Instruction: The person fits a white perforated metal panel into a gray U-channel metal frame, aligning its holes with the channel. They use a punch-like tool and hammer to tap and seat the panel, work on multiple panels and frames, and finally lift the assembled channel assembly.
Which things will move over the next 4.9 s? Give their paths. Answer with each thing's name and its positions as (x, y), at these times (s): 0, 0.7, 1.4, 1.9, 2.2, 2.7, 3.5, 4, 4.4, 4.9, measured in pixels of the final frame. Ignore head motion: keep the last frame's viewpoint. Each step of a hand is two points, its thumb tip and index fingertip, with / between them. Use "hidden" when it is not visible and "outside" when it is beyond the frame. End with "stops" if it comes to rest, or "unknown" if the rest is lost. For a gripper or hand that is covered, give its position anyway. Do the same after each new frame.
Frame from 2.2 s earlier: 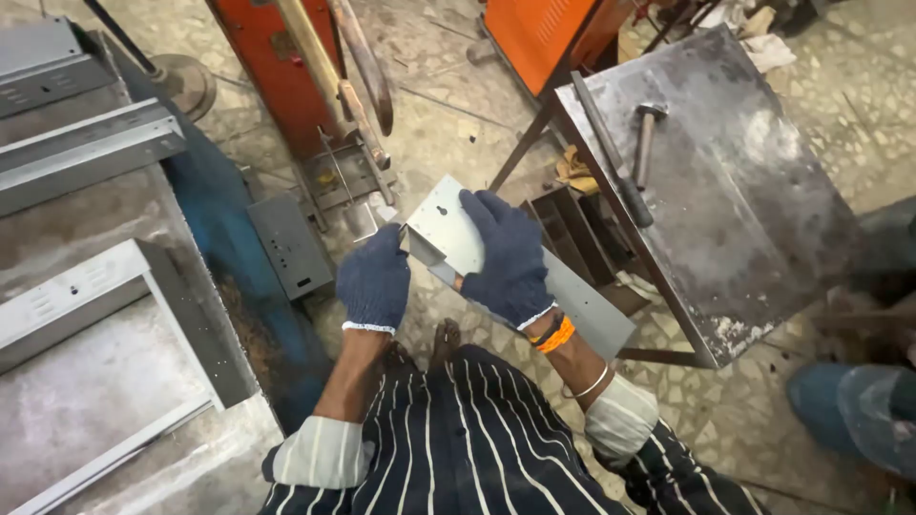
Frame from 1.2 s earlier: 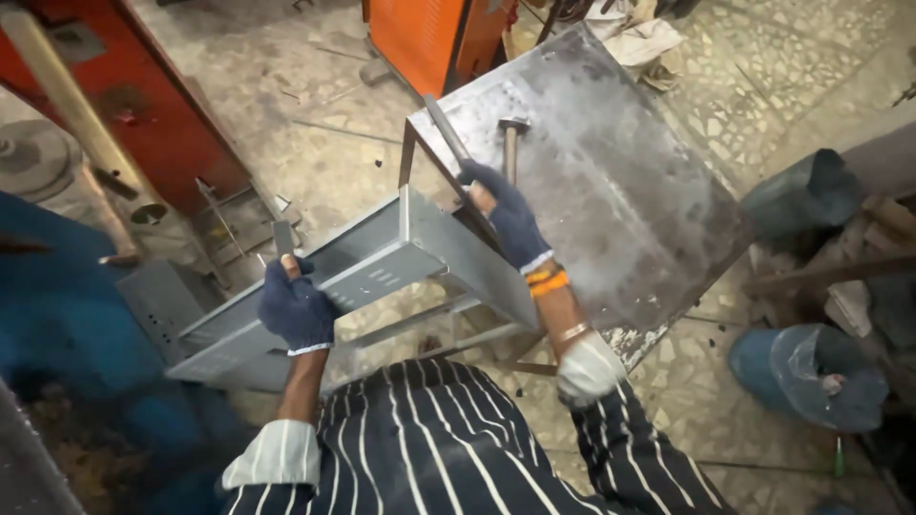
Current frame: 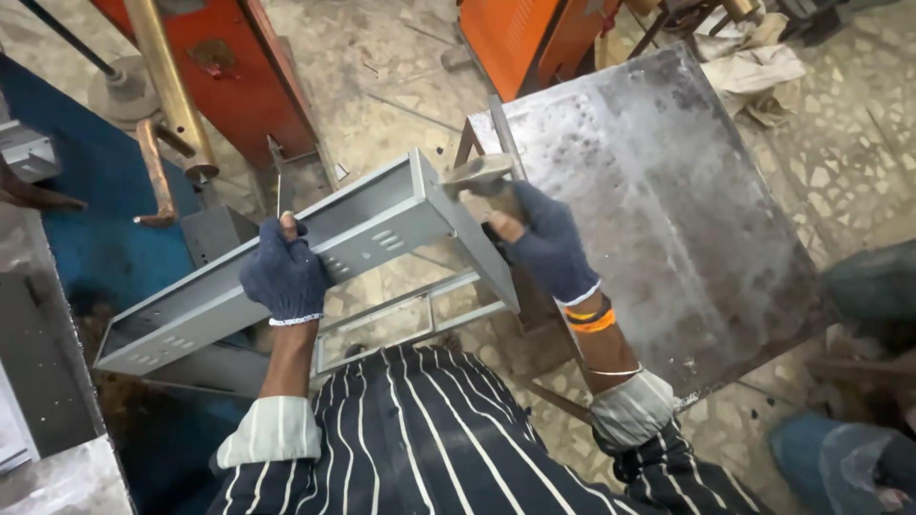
gray metal channel frame: (329, 279) (335, 276) (345, 278) (323, 277) (320, 286) (280, 277) (212, 282) (265, 293) (244, 338) (166, 365)
wooden-handled hammer: (490, 193) (466, 204) (562, 159) (548, 167) stops
small flat metal strip: (279, 197) (278, 197) (269, 210) (289, 212) (309, 211) (227, 233) (318, 207) (87, 247) (194, 254) (113, 256)
left hand: (287, 216)/(297, 237) (281, 214)/(295, 233) (274, 223)/(290, 240) (289, 230)/(297, 242) (306, 227)/(313, 242) (224, 251)/(222, 270) (311, 236)/(307, 226) (51, 264)/(77, 272) (185, 269)/(212, 286) (102, 270)/(129, 289)
right hand: (504, 211)/(498, 212) (470, 228)/(486, 206) (547, 173)/(557, 149) (413, 185)/(405, 166) (324, 269)/(330, 273) (351, 259)/(365, 241) (327, 258)/(324, 242) (359, 276)/(366, 262) (340, 295)/(337, 273) (266, 282)/(265, 260)

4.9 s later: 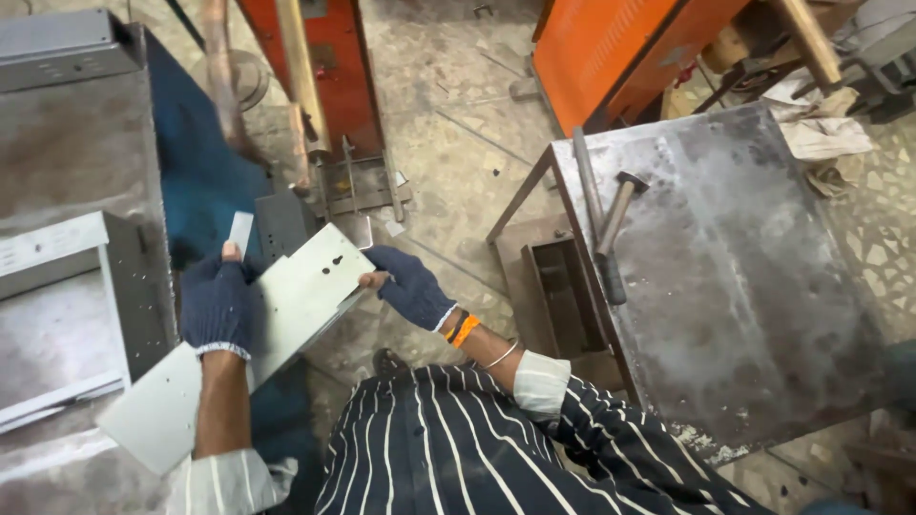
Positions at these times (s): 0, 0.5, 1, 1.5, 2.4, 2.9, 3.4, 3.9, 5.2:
gray metal channel frame: (265, 336) (214, 302) (215, 265) (224, 242) (227, 241) (249, 243) (240, 250) (244, 245) (233, 252)
small flat metal strip: (239, 233) (193, 185) (178, 157) (184, 139) (249, 212) (345, 156) (338, 152) (338, 152) hidden
left hand: (231, 243)/(242, 264) (181, 201)/(201, 227) (165, 169)/(202, 200) (173, 152)/(208, 181) (221, 194)/(216, 167) (253, 194)/(231, 155) (261, 168)/(228, 158) (252, 152)/(239, 167) (254, 157)/(239, 169)
right hand: (362, 277)/(361, 258) (300, 262)/(323, 195) (275, 237)/(313, 151) (285, 212)/(318, 131) (269, 222)/(283, 222) (359, 168)/(354, 152) (358, 173)/(340, 142) (338, 155)/(328, 137) (303, 206)/(326, 146)

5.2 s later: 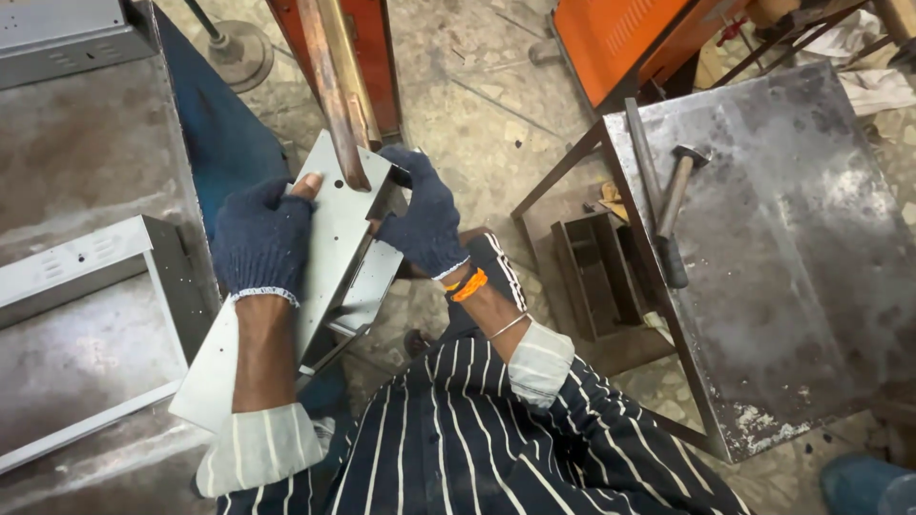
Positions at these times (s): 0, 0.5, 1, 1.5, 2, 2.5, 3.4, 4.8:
gray metal channel frame: (301, 279) (302, 293) (306, 291) (305, 293) (305, 296) (304, 295) (291, 286) (255, 278)
left hand: (317, 176)/(297, 187) (318, 187)/(301, 193) (320, 188)/(301, 195) (324, 187)/(300, 194) (326, 192)/(304, 198) (320, 192)/(302, 198) (321, 185)/(304, 188) (308, 171)/(284, 182)
right hand: (364, 219)/(386, 153) (367, 232)/(388, 163) (401, 193)/(388, 171) (416, 196)/(395, 169) (406, 194)/(397, 176) (397, 184)/(393, 173) (364, 232)/(393, 167) (406, 253)/(393, 187)

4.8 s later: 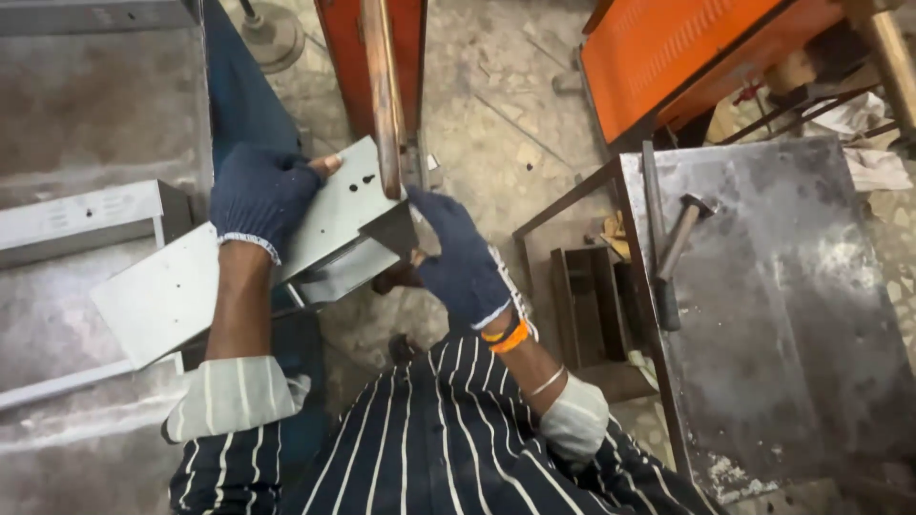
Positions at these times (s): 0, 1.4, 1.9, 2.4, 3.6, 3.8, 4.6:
gray metal channel frame: (265, 257) (325, 357) (464, 360) (515, 333) (505, 321) (499, 316) (490, 330)
wooden-handled hammer: (681, 233) (681, 233) (681, 233) (705, 226) (718, 312) (697, 320) (713, 259)
small flat metal strip: hidden (571, 251) (704, 231) (728, 237) (728, 237) (728, 237) hidden
left hand: (334, 160)/(308, 168) (362, 245)/(337, 274) (494, 273)/(467, 302) (549, 252)/(523, 269) (555, 242)/(523, 254) (551, 245)/(521, 251) (541, 255)/(506, 260)
right hand: (418, 254)/(416, 188) (540, 252)/(538, 247) (654, 227)/(649, 235) (668, 229)/(673, 246) (653, 332)/(675, 297) (639, 340)/(653, 303) (674, 270)/(683, 257)

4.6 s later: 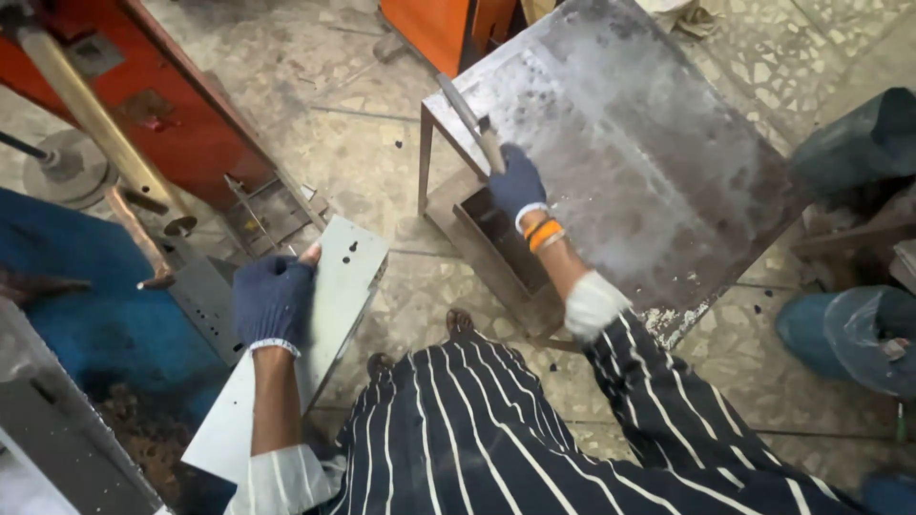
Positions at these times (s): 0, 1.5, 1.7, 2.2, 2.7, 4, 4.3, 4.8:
gray metal channel frame: (293, 351) (598, 210) (653, 165) (700, 87) (700, 65) (735, 69) stops
wooden-handled hammer: (492, 150) hidden (507, 91) (507, 91) (507, 91) (507, 91) (507, 91) (494, 113)
left hand: (315, 249)/(296, 270) (444, 107)/(430, 45) (462, 112)/(456, 58) (566, 111)/(568, 94) (556, 108)/(559, 96) (470, 137)/(472, 130) (440, 166)/(442, 157) (403, 202)/(403, 192)
right hand: (488, 175)/(493, 157) (571, 148)/(602, 128) (616, 94)/(637, 68) (659, 15)/outside outside (469, 159)/(469, 136) (465, 155)/(475, 139) (474, 149)/(477, 139)

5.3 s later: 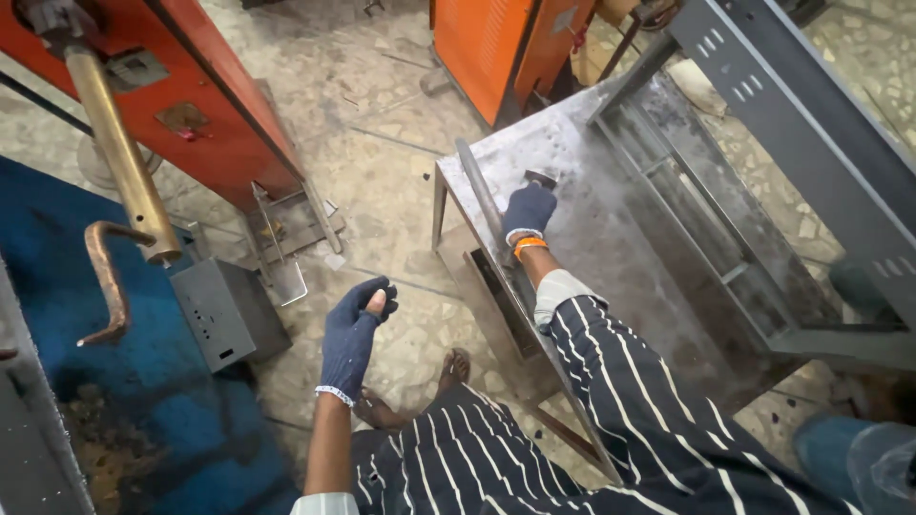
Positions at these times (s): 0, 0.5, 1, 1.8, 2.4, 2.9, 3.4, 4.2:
gray metal channel frame: hidden outside outside outside outside (245, 423) (345, 395) (244, 377)
wooden-handled hammer: (534, 193) (528, 206) (501, 237) stops
small flat metal strip: hidden hidden (226, 353) (239, 346) (248, 341) (340, 311) (276, 346) (197, 307)
left hand: (379, 293)/(384, 282) (349, 310)/(355, 297) (204, 368)/(205, 357) (34, 460)/outside (192, 425)/(181, 422) (294, 427)/(292, 421) (295, 465)/(295, 434) (173, 453)/(122, 420)
right hand: (526, 194)/(527, 193) (516, 202)/(524, 196) (233, 363)/(222, 349) (104, 401)/(132, 406) (248, 354)/(250, 359) (324, 314)/(309, 328) (255, 383)/(240, 368) (187, 310)/(184, 303)

